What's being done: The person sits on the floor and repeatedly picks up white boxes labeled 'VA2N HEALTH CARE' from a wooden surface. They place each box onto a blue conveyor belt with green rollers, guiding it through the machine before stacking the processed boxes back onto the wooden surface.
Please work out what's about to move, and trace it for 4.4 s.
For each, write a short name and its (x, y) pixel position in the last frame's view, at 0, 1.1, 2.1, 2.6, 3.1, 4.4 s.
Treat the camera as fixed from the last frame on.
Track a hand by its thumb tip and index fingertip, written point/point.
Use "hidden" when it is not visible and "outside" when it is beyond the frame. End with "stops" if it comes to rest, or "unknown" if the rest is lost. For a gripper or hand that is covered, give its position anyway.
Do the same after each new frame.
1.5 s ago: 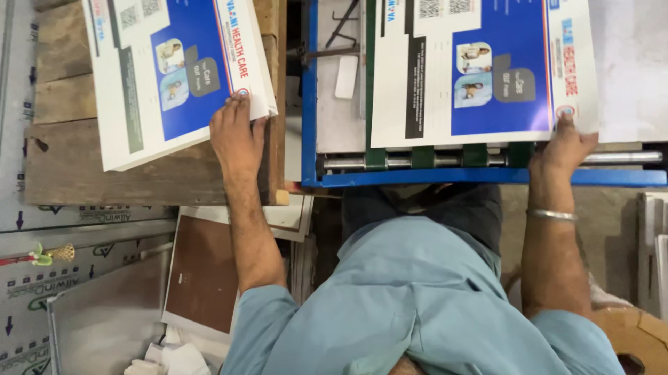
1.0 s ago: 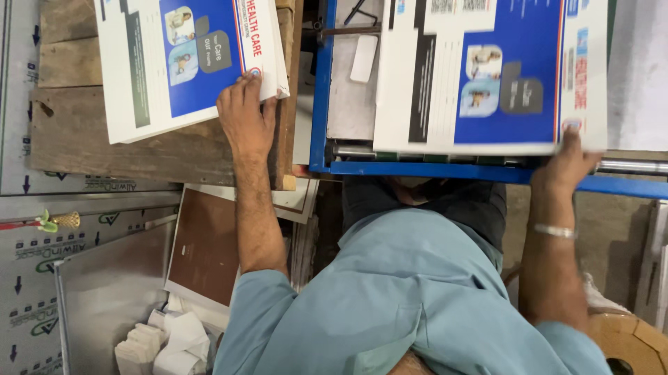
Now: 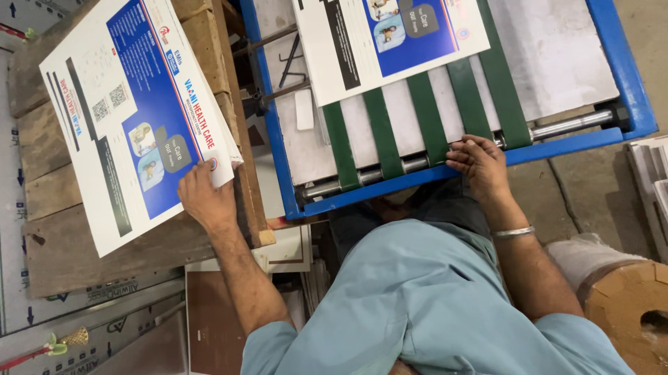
printed health care sheet: (136, 115) (275, 81) (411, 90) (408, 65) (396, 53) hidden
printed health care sheet: hidden (121, 140) (121, 140) (121, 140) (121, 140) (337, 88)
left hand: (230, 168)/(210, 163) (300, 177)/(279, 151) (235, 171)/(210, 156) (233, 172)/(213, 162) (232, 173)/(208, 163) (249, 166)/(217, 142)
right hand: (471, 139)/(463, 137) (393, 111)/(386, 103) (506, 156)/(512, 140) (485, 83)/(488, 69) (466, 110)/(459, 108) (470, 86)/(477, 72)

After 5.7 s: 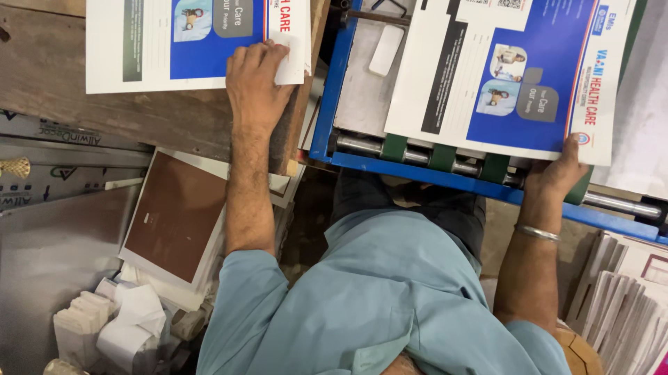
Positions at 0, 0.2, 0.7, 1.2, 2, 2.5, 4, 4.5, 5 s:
printed health care sheet: (511, 63) (518, 53) (518, 41) (523, 24) hidden hidden hidden hidden hidden
printed health care sheet: (193, 40) (193, 40) (193, 40) outside (520, 43) (570, 65) outside stops
left hand: (300, 77)/(285, 49) (300, 76)/(284, 50) (300, 72)/(272, 40) (241, 36)/(236, 15) (301, 73)/(283, 31) (283, 60)/(272, 39) (284, 72)/(252, 37) (210, 51)/(210, 31) (300, 93)/(306, 61)
right hand: (575, 132)/(575, 121) (569, 124)/(555, 119) (556, 101)/(536, 100) (521, 115)/(509, 108) (568, 108)/(581, 96) (552, 159)/(563, 150) (542, 143)/(540, 136) (510, 133)/(502, 124) (437, 124)/(425, 113)

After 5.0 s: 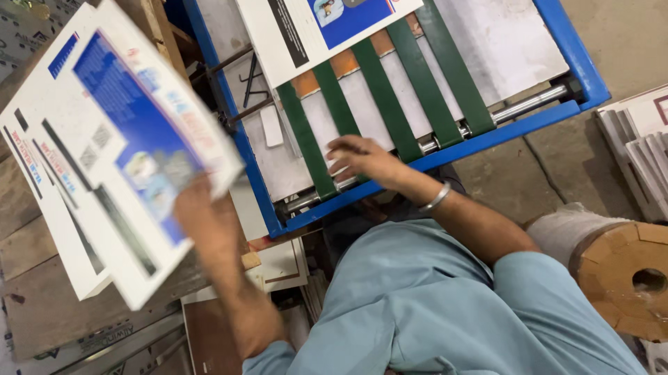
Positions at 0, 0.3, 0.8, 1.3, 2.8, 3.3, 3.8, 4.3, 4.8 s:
printed health care sheet: (130, 151) (205, 140) (332, 72) (388, 88) (341, 38) (341, 38) hidden hidden hidden
printed health care sheet: (47, 177) (47, 177) (47, 177) (47, 177) (67, 155) (219, 128) (383, 59) (377, 87) (378, 82)
left hand: (221, 198)/(208, 176) (320, 199)/(299, 168) (213, 191)/(187, 175) (222, 192)/(201, 181) (151, 185)/(141, 174) (307, 182)/(281, 151) (221, 184)/(194, 171) (201, 178)/(193, 171) (217, 176)/(195, 172)
right hand: (337, 155)/(329, 150) (327, 146)/(317, 141) (441, 73)/(443, 60) (490, 106)/(497, 85) (399, 109)/(392, 104) (351, 121)/(347, 111) (476, 70)/(484, 47) (479, 115)/(483, 95) (473, 106)/(473, 92)

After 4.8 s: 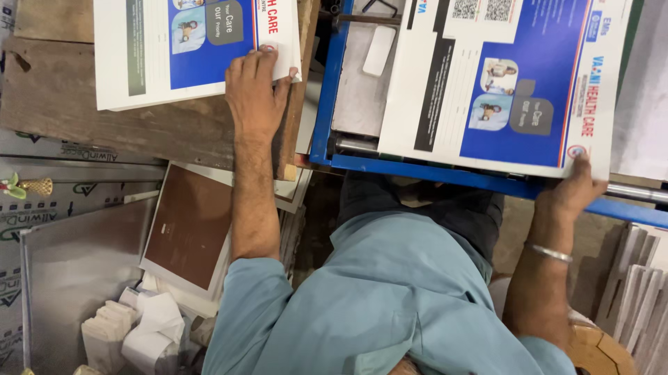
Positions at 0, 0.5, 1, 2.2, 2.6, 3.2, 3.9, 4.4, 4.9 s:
printed health care sheet: (506, 71) (512, 52) (514, 37) hidden hidden hidden hidden hidden hidden
printed health care sheet: (193, 44) (193, 44) (193, 44) (448, 77) (503, 83) (507, 69) (532, 50) (534, 24) (534, 24)
printed health care sheet: hidden hidden hidden (188, 69) (188, 69) (188, 69) (188, 69) (188, 69) (180, 50)
left hand: (295, 73)/(274, 54) (299, 71)/(273, 46) (293, 73)/(271, 44) (339, 89)/(316, 48) unknown
right hand: (580, 151)/(586, 137) (563, 137)/(554, 130) (535, 147)/(529, 141) (569, 131)/(577, 107) (605, 151)/(613, 140) (583, 164)/(595, 150) (574, 124)/(563, 120) (542, 136)/(533, 131) (510, 135)/(500, 127)

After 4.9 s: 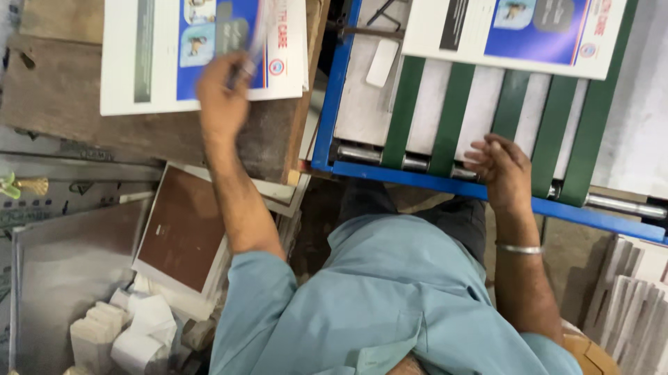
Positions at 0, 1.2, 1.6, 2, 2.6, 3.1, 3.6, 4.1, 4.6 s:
printed health care sheet: (183, 50) (450, 89) (501, 100) (513, 82) (514, 60) (531, 30) (531, 30) hidden hidden
printed health care sheet: (284, 52) (284, 52) (284, 52) (284, 52) (284, 52) (197, 48) (344, 73) (517, 61) (511, 84)
left hand: (253, 77)/(247, 57) (330, 112)/(309, 71) (291, 93)/(284, 64) (302, 98)/(287, 67) (287, 96)/(279, 70) (264, 75)/(266, 52) (404, 148)/(406, 105) (298, 86)/(280, 56) (294, 86)/(283, 62)
right hand: (496, 142)/(486, 135) (558, 144)/(576, 119) (588, 201)/(601, 183) (601, 146)/(613, 132) (493, 117)/(514, 100) (494, 111)/(498, 98) (453, 107)/(448, 90) (609, 106)/(616, 89) (592, 159)/(602, 150)

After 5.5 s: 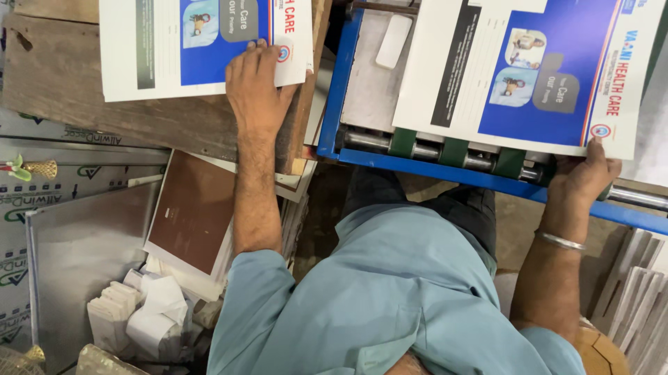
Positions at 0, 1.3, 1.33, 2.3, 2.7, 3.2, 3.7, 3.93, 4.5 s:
printed health care sheet: (527, 65) (557, 18) (557, 18) hidden hidden hidden hidden hidden hidden
printed health care sheet: (200, 44) (332, 67) (335, 68) (518, 69) (503, 80) (508, 71) (500, 53) (496, 37) (496, 37)
printed health care sheet: hidden (197, 66) (197, 66) (197, 66) (197, 66) (197, 66) (197, 66) (197, 66) (286, 79)
left hand: (301, 76)/(276, 49) (418, 143)/(417, 91) (420, 147)/(419, 95) (307, 77)/(288, 52) (305, 69)/(282, 43) (315, 71)/(281, 45) (316, 77)/(280, 47) (309, 82)/(277, 47) (370, 110)/(367, 73)
right hand: (598, 137)/(601, 123) (431, 114)/(422, 99) (436, 110)/(429, 94) (606, 144)/(621, 135) (567, 181)/(577, 168) (580, 147)/(592, 138) (579, 131)/(566, 122) (571, 143)/(557, 137) (442, 126)/(430, 111)

